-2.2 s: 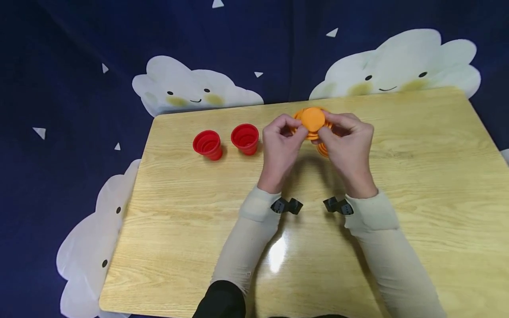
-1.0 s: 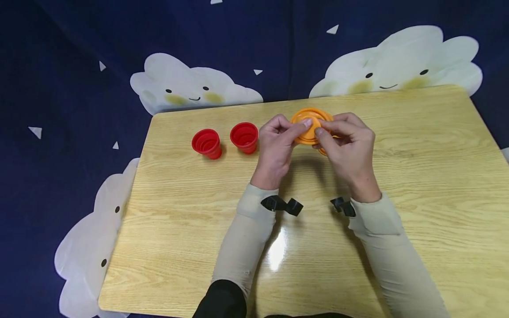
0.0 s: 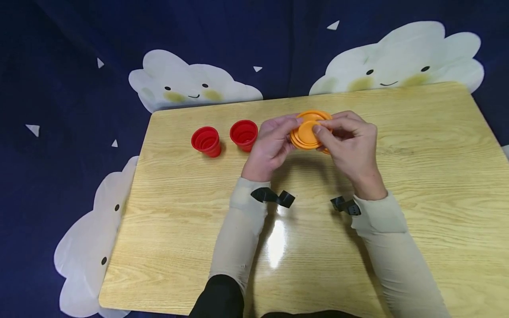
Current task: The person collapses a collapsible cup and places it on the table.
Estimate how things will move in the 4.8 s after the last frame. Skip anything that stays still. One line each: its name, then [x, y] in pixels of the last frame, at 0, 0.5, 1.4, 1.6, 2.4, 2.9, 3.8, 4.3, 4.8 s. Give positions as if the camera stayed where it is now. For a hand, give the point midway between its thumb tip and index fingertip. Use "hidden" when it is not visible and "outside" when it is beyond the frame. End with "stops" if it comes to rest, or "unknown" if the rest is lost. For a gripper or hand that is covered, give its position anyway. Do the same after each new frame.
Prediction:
orange collapsible cup: [310, 130] [310, 132] [310, 130] [312, 130] [311, 121] [308, 122] [306, 132] [303, 134] [300, 136]
left hand: [306, 118] [305, 119] [309, 117] [311, 119] [308, 122] [306, 124] [301, 135] [299, 139] [296, 141]
right hand: [319, 126] [318, 128] [319, 126] [321, 124] [323, 124] [320, 126] [315, 133] [312, 137] [309, 139]

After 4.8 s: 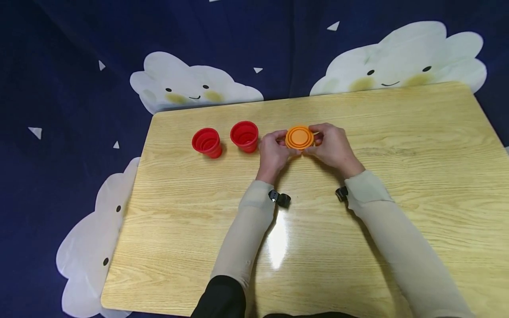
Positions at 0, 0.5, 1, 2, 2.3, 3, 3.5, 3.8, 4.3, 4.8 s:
red collapsible cup: [245, 136] [245, 136] [245, 136] [245, 136] [245, 136] [245, 136] [244, 135] [244, 133] [250, 131] [260, 138]
left hand: [296, 142] [295, 144] [293, 145] [275, 154] [253, 151] [239, 147] [244, 139] [243, 138] [243, 131] [251, 131]
right hand: [309, 140] [307, 142] [306, 143] [296, 140] [287, 141] [266, 137] [253, 137] [253, 134] [258, 128] [269, 125]

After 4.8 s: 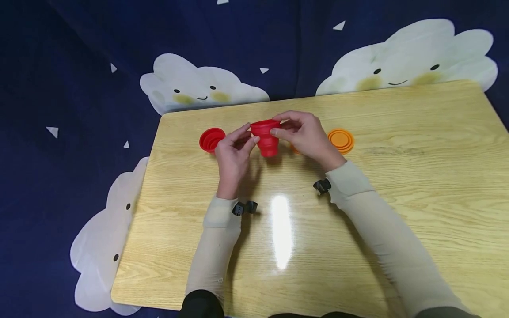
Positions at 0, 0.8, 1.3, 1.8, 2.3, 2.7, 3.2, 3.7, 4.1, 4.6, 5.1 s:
red collapsible cup: [266, 137] [288, 137] [294, 143] [295, 136] [299, 129] [302, 121] [299, 120] [291, 117] [292, 115] [294, 116] [290, 115]
left hand: [257, 130] [280, 129] [287, 135] [286, 128] [289, 127] [296, 136] [293, 132] [288, 126] [284, 118] stops
right hand: [275, 125] [296, 123] [298, 128] [298, 124] [307, 117] [311, 115] [307, 111] [309, 122] [311, 119] [307, 121] [301, 127]

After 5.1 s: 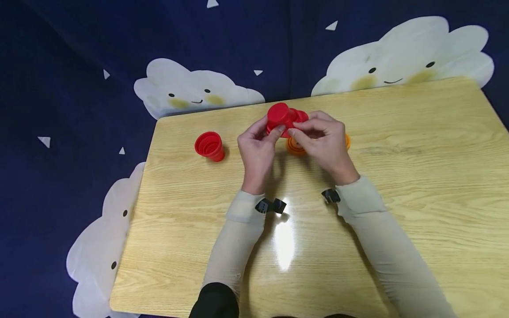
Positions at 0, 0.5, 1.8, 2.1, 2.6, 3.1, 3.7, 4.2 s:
red collapsible cup: [284, 118] [286, 118] [291, 122] [290, 122] [290, 122] [294, 124] [295, 129] [293, 131]
left hand: [281, 118] [282, 118] [287, 123] [286, 123] [286, 123] [284, 119] [287, 122] [288, 126]
right hand: [295, 130] [298, 124] [304, 125] [301, 121] [300, 122] [307, 116] [306, 118] [298, 123]

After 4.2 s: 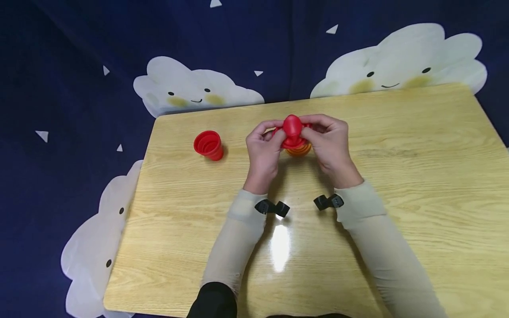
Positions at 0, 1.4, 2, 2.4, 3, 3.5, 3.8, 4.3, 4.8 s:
red collapsible cup: [293, 132] [297, 127] [297, 126] [297, 124] [296, 124] [298, 124] stops
left hand: [287, 126] [289, 121] [292, 119] [296, 114] [296, 112] [299, 113] stops
right hand: [298, 124] [305, 132] [305, 122] stops

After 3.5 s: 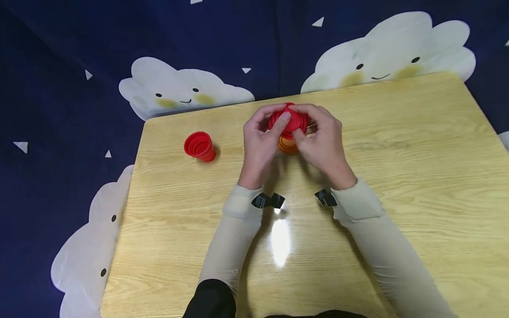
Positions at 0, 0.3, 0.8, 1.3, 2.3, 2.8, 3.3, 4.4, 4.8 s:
red collapsible cup: [288, 121] [289, 120] [291, 119] [289, 118] [283, 116] [274, 120] [262, 124] [251, 137] [252, 140]
left hand: [288, 110] [290, 110] [292, 112] [290, 113] [281, 111] [276, 119] [265, 124] [253, 140] [253, 144]
right hand: [296, 117] [297, 115] [297, 116] [295, 119] [294, 118] [287, 120] [277, 124] [264, 136] [263, 139]

